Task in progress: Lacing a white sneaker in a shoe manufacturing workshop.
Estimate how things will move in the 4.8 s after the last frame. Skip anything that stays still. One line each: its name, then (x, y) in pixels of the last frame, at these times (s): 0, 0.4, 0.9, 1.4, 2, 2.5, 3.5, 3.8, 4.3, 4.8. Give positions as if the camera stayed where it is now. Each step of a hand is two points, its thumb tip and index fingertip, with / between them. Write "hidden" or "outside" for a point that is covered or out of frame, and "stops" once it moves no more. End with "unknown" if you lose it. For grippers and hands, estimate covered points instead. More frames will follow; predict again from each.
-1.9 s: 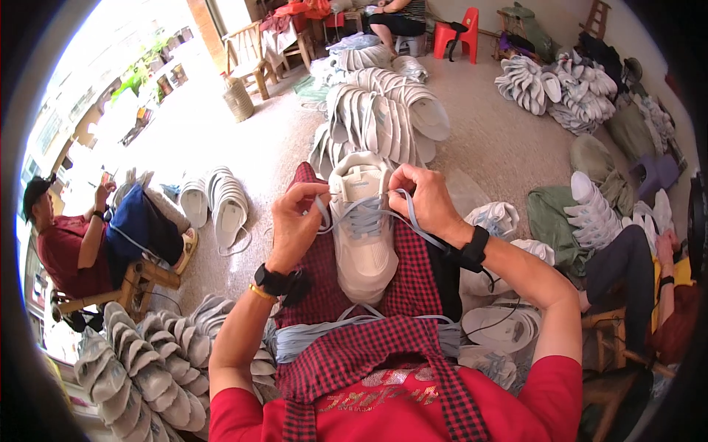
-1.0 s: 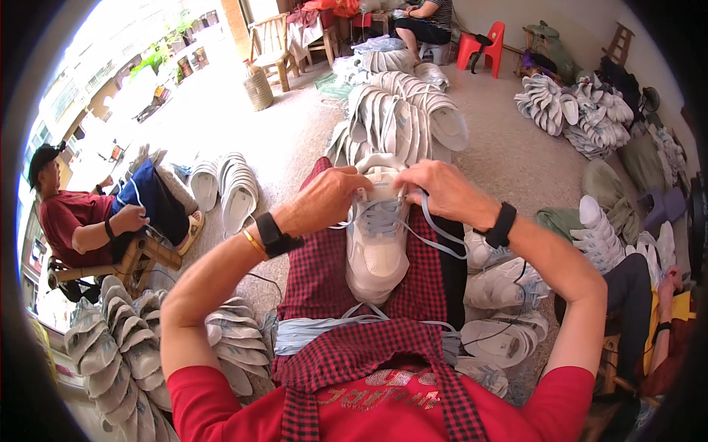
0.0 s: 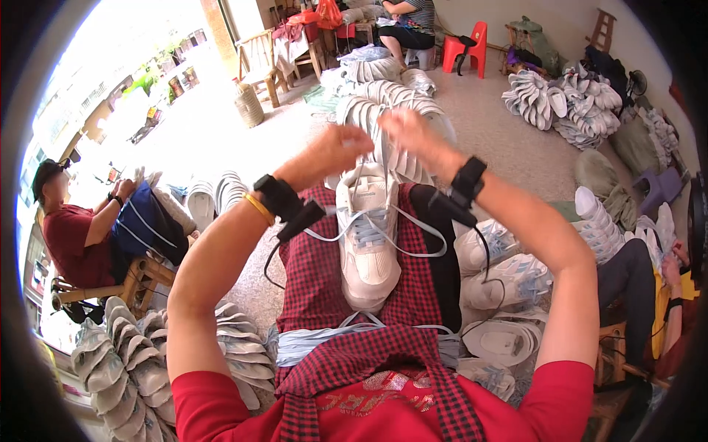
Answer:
left hand: (369, 148)/(369, 155) (346, 3)/(347, 22) (345, 27)/(361, 36) (249, 205)/(256, 204) (293, 206)/(296, 195) (255, 205)/(257, 198) (326, 196)/(324, 192) (333, 204)/(331, 202) (340, 203)/(338, 202) (343, 205)/(339, 201)
right hand: (375, 120)/(382, 135) outside/(339, 19) (369, 164)/(364, 162) (448, 187)/(448, 185) (488, 188)/(485, 183) (425, 178)/(424, 176) (391, 189)/(387, 184) (398, 198)/(394, 191) (401, 185)/(393, 194) (381, 191)/(402, 193)

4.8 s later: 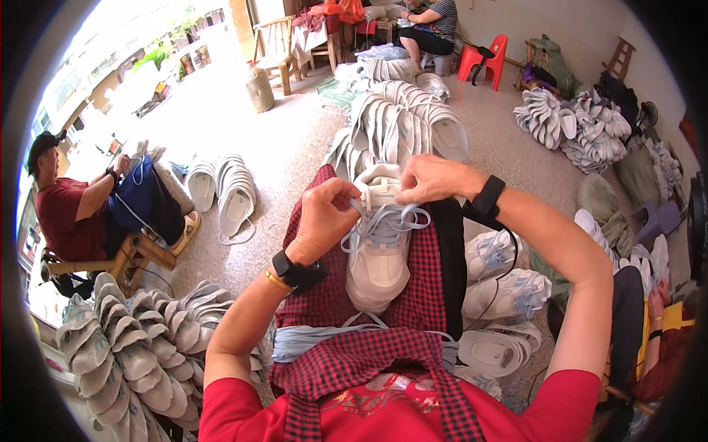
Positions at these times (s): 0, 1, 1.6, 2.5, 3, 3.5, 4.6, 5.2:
left hand: (357, 202)/(354, 198) (360, 200)/(356, 201) (345, 264)/(319, 193) (356, 279)/(310, 203) (352, 293)/(304, 226) (347, 293)/(301, 224) stops
right hand: (397, 193)/(417, 197) (373, 199)/(369, 189) (457, 248)/(462, 237) (463, 269)/(469, 262) (456, 260)/(458, 257) (450, 264)/(450, 263) stops

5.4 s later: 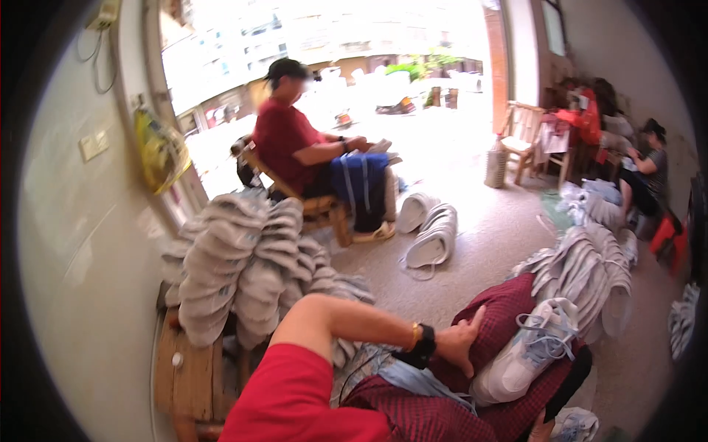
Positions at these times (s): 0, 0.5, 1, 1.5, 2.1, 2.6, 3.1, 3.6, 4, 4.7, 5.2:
white sneaker upper with blue stripes: (528, 352) (528, 352) (528, 352) (528, 352) (528, 352) (528, 352) (528, 352) (528, 352) (525, 352) (597, 364) (585, 407)
light blue shoelace: (545, 341) (545, 341) (545, 341) (545, 341) (545, 341) (545, 341) (545, 341) (545, 341) (535, 337) (629, 344) (629, 391)
left hand: (467, 376)/(480, 305) (465, 373)/(481, 325) (468, 376)/(484, 304) (463, 374)/(476, 304) (460, 370)/(484, 318) (463, 376)/(483, 313) (460, 373)/(476, 310) (457, 373)/(470, 305) (459, 373)/(472, 305) (533, 305)/(531, 303) (555, 313)/(553, 307)
right hand: (547, 406)/(544, 404) (527, 407)/(536, 401) (513, 376)/(521, 379) (529, 400)/(540, 402) (526, 390)/(543, 393) (527, 388)/(539, 392) (527, 394)/(539, 397) (578, 393)/(579, 393) (549, 315)/(555, 309) (636, 322)/(620, 317) (621, 390)/(625, 373)

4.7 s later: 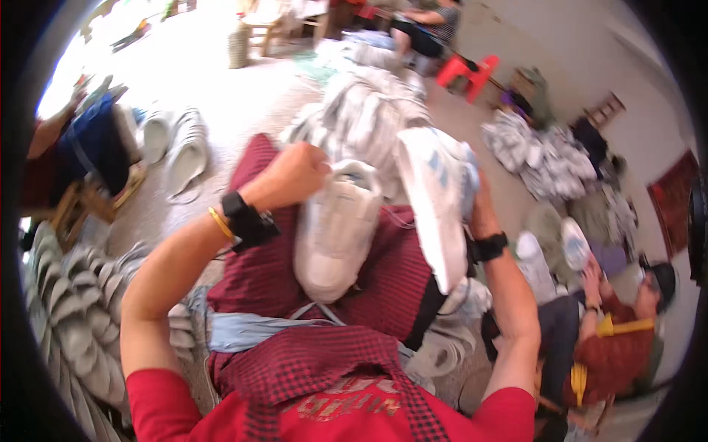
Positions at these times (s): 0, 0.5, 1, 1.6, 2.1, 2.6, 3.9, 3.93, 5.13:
white sneaker upper with blue stripes: (438, 204) (449, 246) (490, 229) (477, 268) (439, 230) (353, 214) hidden hidden hidden
light blue shoelace: (470, 177) (493, 219) hidden hidden (479, 221) (362, 204) hidden hidden hidden
white sneaker upper with blue stripes: (336, 230) (341, 222) (267, 96) (275, 60) (271, 45) (269, 245) (356, 230) (355, 232) (356, 224)
left hand: (320, 171)/(317, 169) (353, 168)/(346, 162) (188, 94)/(193, 94) (221, 72)/(206, 64) (228, 79)/(258, 77) (251, 161)/(282, 156) (354, 205)/(364, 165) (358, 207)/(368, 166) (349, 195)/(346, 169)
right hand: (468, 153)/(442, 151) (483, 220)/(476, 202) (497, 214)/(491, 196) (474, 223)/(468, 208) (474, 203)/(468, 188) (371, 162)/(373, 171) (417, 242)/(409, 236) (419, 236)/(415, 232) (401, 186)/(405, 189)

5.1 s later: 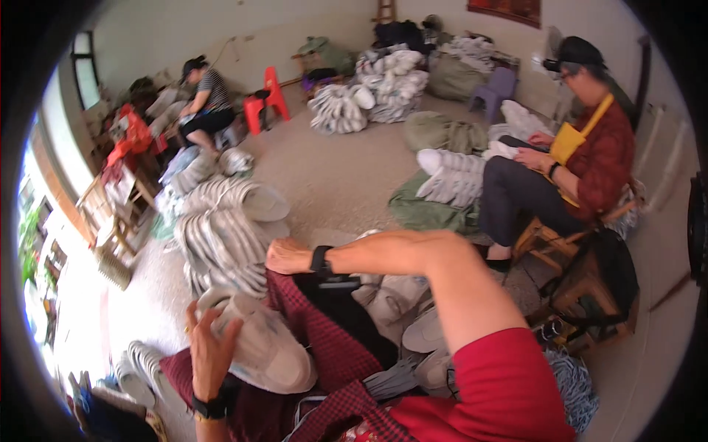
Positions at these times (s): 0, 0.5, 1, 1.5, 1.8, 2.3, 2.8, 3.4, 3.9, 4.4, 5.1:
white sneaker upper with blue stripes: (254, 343) (257, 341) (256, 344) (246, 356) (249, 350) (250, 352) (241, 366) stops
light blue shoelace: hidden hidden hidden hidden hidden hidden hidden (284, 401) (149, 283) (297, 306) (326, 391)
left hand: (236, 326)/(218, 313) (233, 324)/(215, 306) (245, 322)/(227, 302) (236, 323)/(217, 305) (256, 343)/(202, 306) (276, 358)/(213, 334) (275, 429)/(270, 418) (274, 415)/(279, 406) unknown
right hand: (271, 266)/(279, 263) (270, 256)/(274, 258) (283, 264)/(284, 261) (256, 333)/(225, 300) (252, 316)/(232, 292) (255, 329)/(237, 299) (319, 359)/(319, 357) (287, 389)/(295, 394) (401, 71)/(401, 80) (355, 203)/(348, 200) (311, 380)/(282, 378)

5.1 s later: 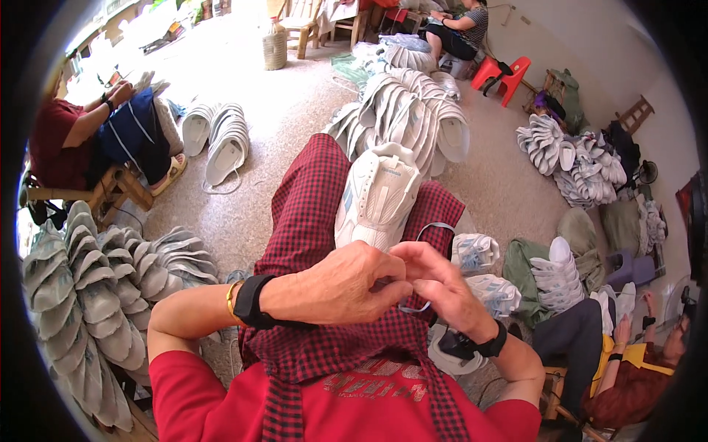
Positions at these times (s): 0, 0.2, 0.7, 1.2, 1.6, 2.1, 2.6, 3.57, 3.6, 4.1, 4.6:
light blue shoelace: (418, 301) (391, 287) (415, 235) (414, 233) (415, 255) (409, 242) (397, 233) (297, 199) (295, 196) (358, 206) (351, 209)
left hand: (399, 292)/(392, 291) (378, 280)/(372, 279) (363, 216)/(358, 215) (362, 222)/(358, 220) (362, 221)/(358, 221) (364, 221)/(359, 219) (362, 223)/(360, 216) (119, 150)/(111, 136) (133, 146)/(125, 129) (363, 207)/(349, 201) (344, 209)/(336, 206)
right hand: (417, 281)/(395, 255) (391, 274)/(378, 272) (390, 219)/(396, 217) (393, 220)/(400, 220) (386, 218)/(390, 222) (382, 224)/(395, 221) (386, 222)/(389, 221) (369, 218)/(371, 219) (369, 218)/(371, 219) (366, 212)/(373, 213) (365, 220)/(372, 216)

